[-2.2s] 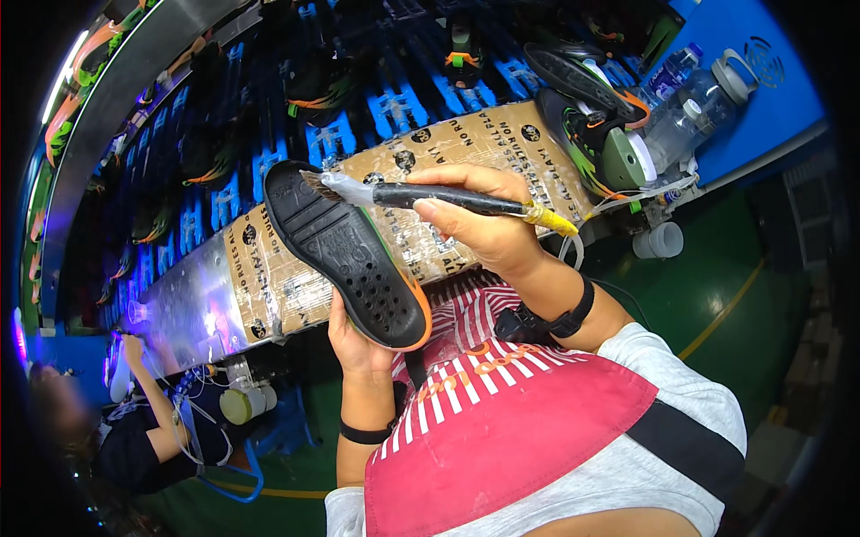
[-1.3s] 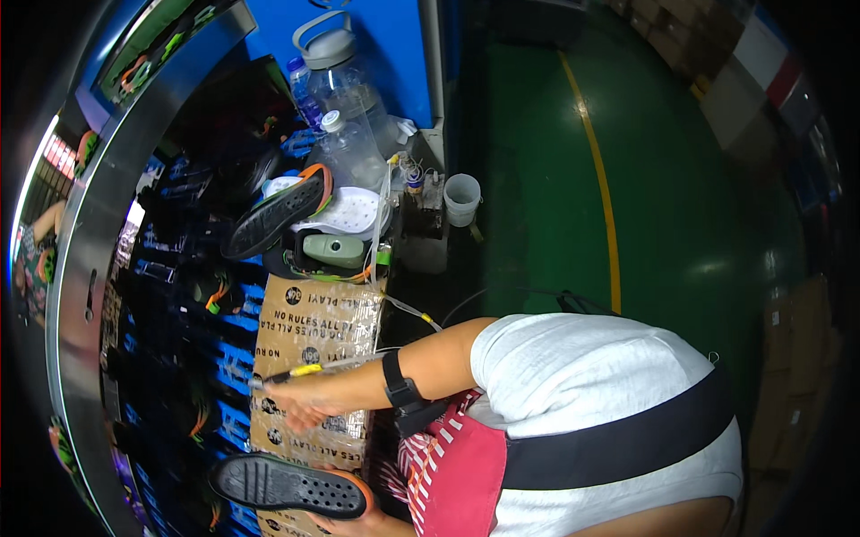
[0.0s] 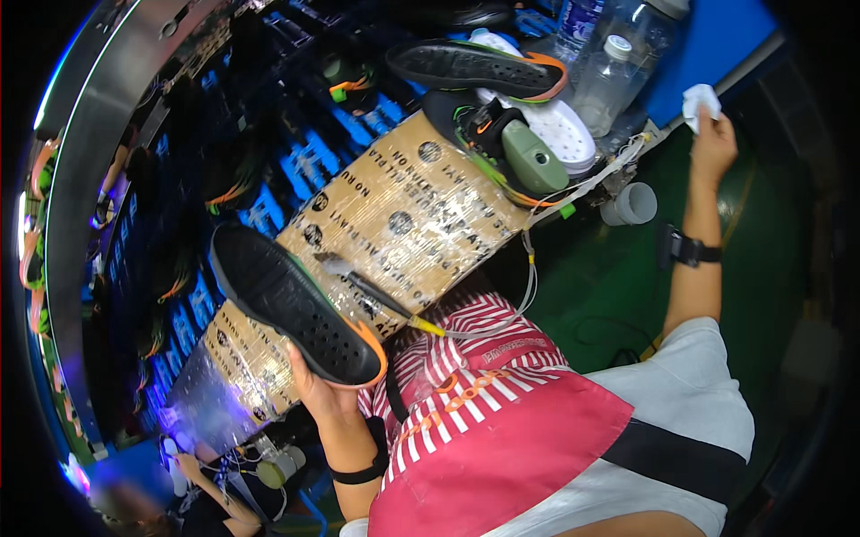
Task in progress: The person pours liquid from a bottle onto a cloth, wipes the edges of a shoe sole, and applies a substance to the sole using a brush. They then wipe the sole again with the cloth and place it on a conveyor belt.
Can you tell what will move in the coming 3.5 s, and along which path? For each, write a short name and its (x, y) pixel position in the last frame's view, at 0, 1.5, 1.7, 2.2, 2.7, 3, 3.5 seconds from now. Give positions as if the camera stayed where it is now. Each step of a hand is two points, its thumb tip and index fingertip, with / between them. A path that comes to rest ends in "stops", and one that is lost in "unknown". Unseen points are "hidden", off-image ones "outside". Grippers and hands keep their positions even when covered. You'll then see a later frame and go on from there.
black shoe sole with orange and green trim: (296, 306) (310, 310) (305, 315) (306, 315) (324, 316) (333, 317) (319, 315)
white cloth: (700, 105) (325, 357) (321, 348) (307, 352) (307, 347) (303, 342) (318, 362)
left hand: (288, 345)/(310, 316) (330, 354)/(317, 328) (329, 355)/(315, 328) (331, 364)/(321, 331) (317, 359)/(334, 333) (323, 355)/(340, 333) (314, 359)/(328, 334)
right hand: (701, 106)/(702, 107) (326, 367)/(311, 360) (316, 363)/(309, 352) (312, 355)/(308, 346) (311, 350)/(305, 345) (310, 346)/(305, 342) (323, 368)/(318, 357)

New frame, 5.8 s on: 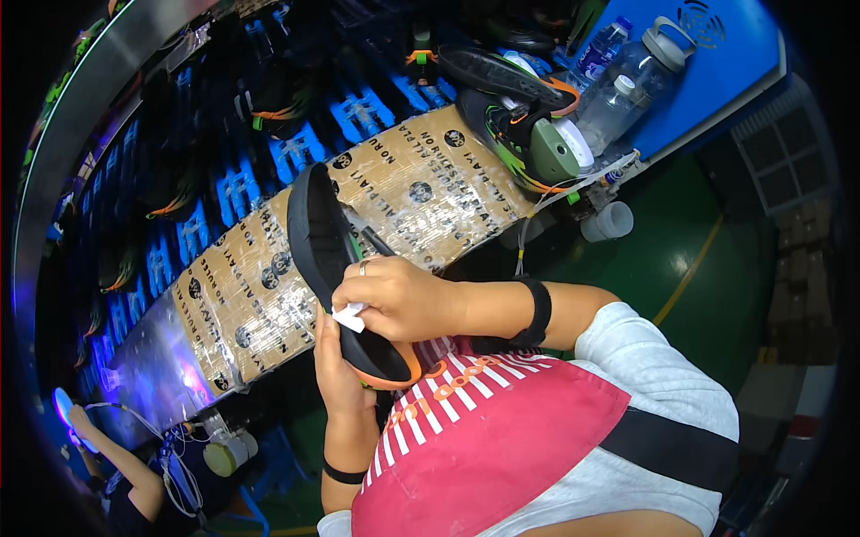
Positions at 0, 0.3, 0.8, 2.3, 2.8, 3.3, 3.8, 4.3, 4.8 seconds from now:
black shoe sole with orange and green trim: (333, 268) (331, 271) (337, 275) (355, 291) (320, 275) (335, 273) stops
white cloth: (349, 317) (343, 313) (345, 327) (335, 267) (366, 213) (334, 305) (327, 297) (330, 302) (338, 322)
left hand: (326, 320)/(335, 294) (325, 321)/(331, 295) (327, 324)/(338, 297) (330, 317)/(347, 296) (300, 311)/(317, 291) (320, 312)/(338, 291) (319, 317)/(335, 296) stops
right hand: (361, 304)/(343, 297) (352, 303)/(337, 294) (356, 320)/(338, 316) (349, 261)/(335, 254) (369, 212)/(353, 181) (346, 298)/(323, 292) (340, 291)/(323, 284) (342, 298)/(325, 291) (350, 319)/(331, 313)

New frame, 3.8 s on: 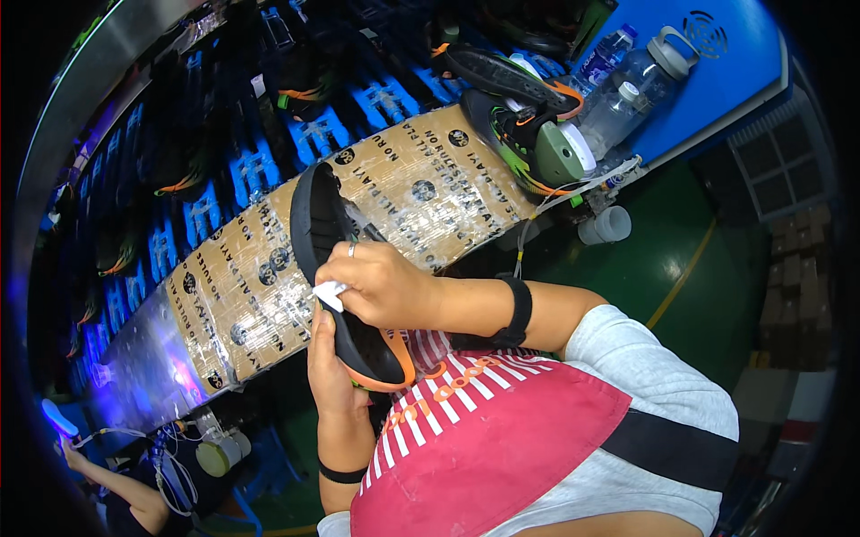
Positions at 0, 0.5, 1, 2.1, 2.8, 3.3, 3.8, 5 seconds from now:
black shoe sole with orange and green trim: (339, 271) (340, 273) (333, 272) (342, 285) (308, 289) (326, 286) (323, 288) (374, 255)
white cloth: (329, 294) (331, 299) (340, 320) (330, 284) (346, 262) (322, 288) (333, 254) (323, 290)
left hand: (318, 315)/(335, 294) (319, 315)/(336, 296) (315, 318)/(333, 298) (316, 314)/(338, 297) (299, 317)/(315, 296) (311, 317)/(331, 296) (308, 317)/(324, 297) (312, 305)/(335, 292)
right hand: (343, 288)/(325, 281) (344, 295)/(327, 288) (352, 317)/(333, 311) (343, 282)/(327, 274) (348, 262)/(320, 244) (330, 287)/(320, 274) (353, 265)/(332, 252) (331, 301)/(328, 293)

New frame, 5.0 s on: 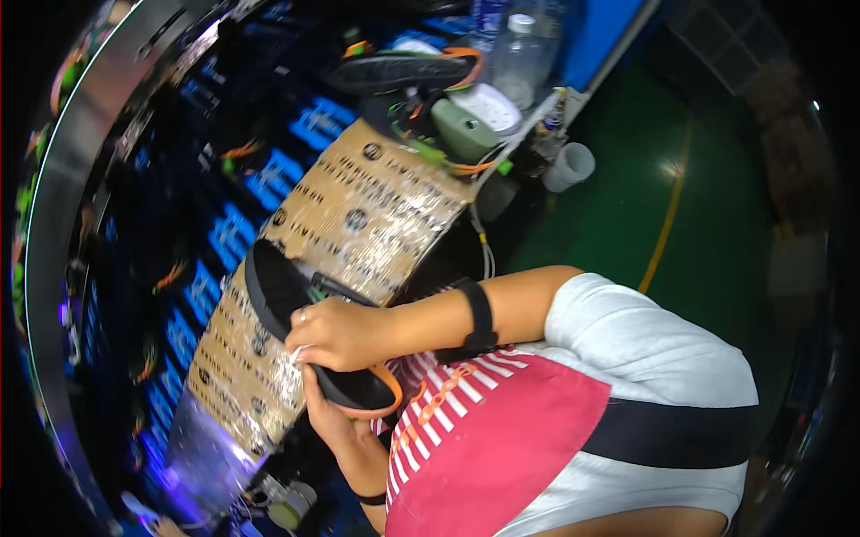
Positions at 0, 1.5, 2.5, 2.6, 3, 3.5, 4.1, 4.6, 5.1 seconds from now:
black shoe sole with orange and green trim: (306, 322) (276, 374) stops
white cloth: (296, 356) (533, 132) (646, 132) (645, 123) (541, 116) (470, 176) (442, 192) (427, 207) (421, 211)
clear plastic bottle with white cap: (516, 62) (516, 62) (490, 8) outside (356, 54) (372, 190) (372, 186) (358, 178) (347, 169)
left hand: (300, 366)/(317, 346) (272, 145)/(250, 114) (511, 16)/(463, 2) outside (360, 118)/(330, 6) (344, 237)/(359, 140) (345, 235)/(364, 144) (331, 223)/(359, 132) (322, 218)/(357, 124)
right hand: (306, 363)/(302, 356) (528, 132)/(523, 84) (656, 124)/(652, 113) (659, 117)/(654, 106) (544, 125)/(539, 92) (464, 179)/(454, 157) (444, 187)/(435, 169) (425, 193)/(412, 172) (418, 195)/(405, 177)

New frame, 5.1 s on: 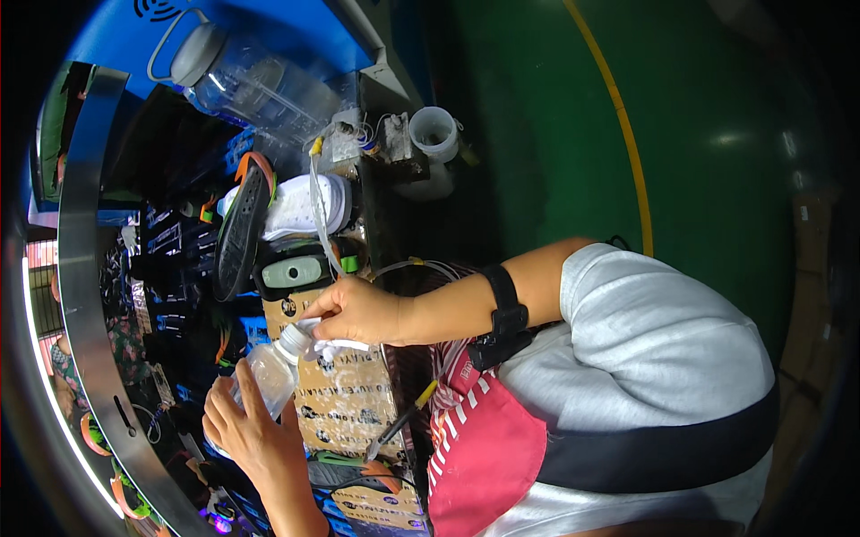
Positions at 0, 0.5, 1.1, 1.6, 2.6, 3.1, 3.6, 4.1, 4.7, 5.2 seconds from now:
black shoe sole with orange and green trim: (347, 475) (347, 475) (347, 475) (347, 475) (347, 475) (320, 498) (342, 508) (354, 506) (364, 500) (375, 498)
white cloth: (329, 341) (353, 206) (442, 108) (405, 147) (312, 400) (329, 429) (341, 472) (385, 498) (388, 492) (380, 485)
clear plastic bottle with white cap: (262, 383) (170, 281) (290, 132) (294, 141) (268, 181) stops
left hand: (282, 405)/(238, 363) (175, 301)/(140, 272) (303, 144)/(272, 132) (307, 160)/(279, 150) (391, 498)/(393, 481) (358, 493)/(340, 464) (393, 512)/(380, 481) (408, 510)/(393, 483) (414, 502)/(399, 477) (418, 499)/(403, 475)
right hand: (315, 338)/(301, 329) (356, 201)/(328, 177) (448, 102)/(430, 80) (413, 140)/(391, 113) (312, 396)/(290, 389) (328, 428)/(306, 415) (341, 474)/(330, 473) (391, 503)/(380, 504) (392, 492)/(387, 494) (383, 485)/(378, 487)

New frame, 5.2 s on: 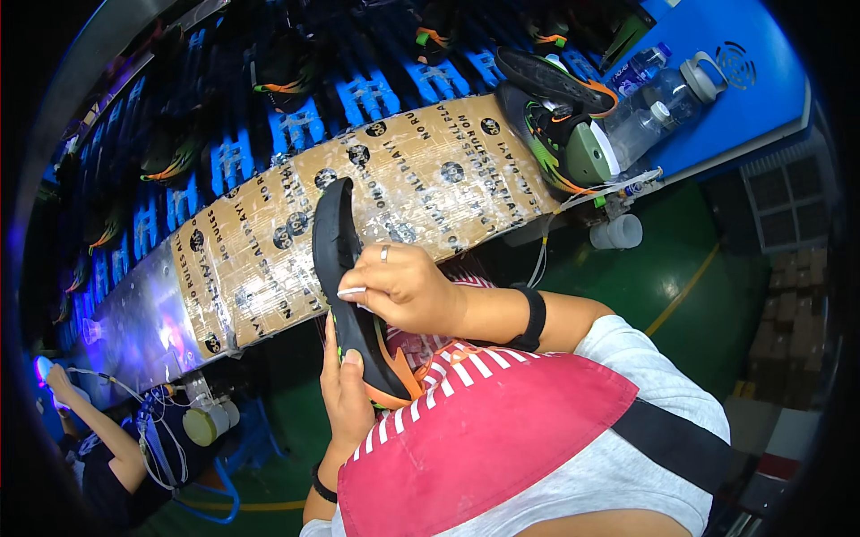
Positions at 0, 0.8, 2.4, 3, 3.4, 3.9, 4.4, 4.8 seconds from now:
black shoe sole with orange and green trim: (347, 295) (343, 291) (352, 303) (354, 302) (346, 288) (356, 300) (342, 282) (328, 286)
white cloth: (353, 291) (344, 313) (330, 278) (333, 280) (333, 306) (332, 274) (329, 310) (377, 166)
left hand: (350, 352)/(340, 313) (342, 354)/(338, 316) (334, 357)/(341, 319) (327, 348)/(352, 322) (334, 352)/(350, 319) (335, 346)/(352, 313) (320, 345)/(347, 319) (295, 345)/(337, 314)
right hand: (354, 295)/(351, 290) (348, 313)/(347, 307) (331, 287)/(330, 280) (336, 289)/(337, 285) (339, 307)/(339, 301) (334, 278)/(334, 271) (336, 316)/(333, 310) (364, 175)/(364, 142)

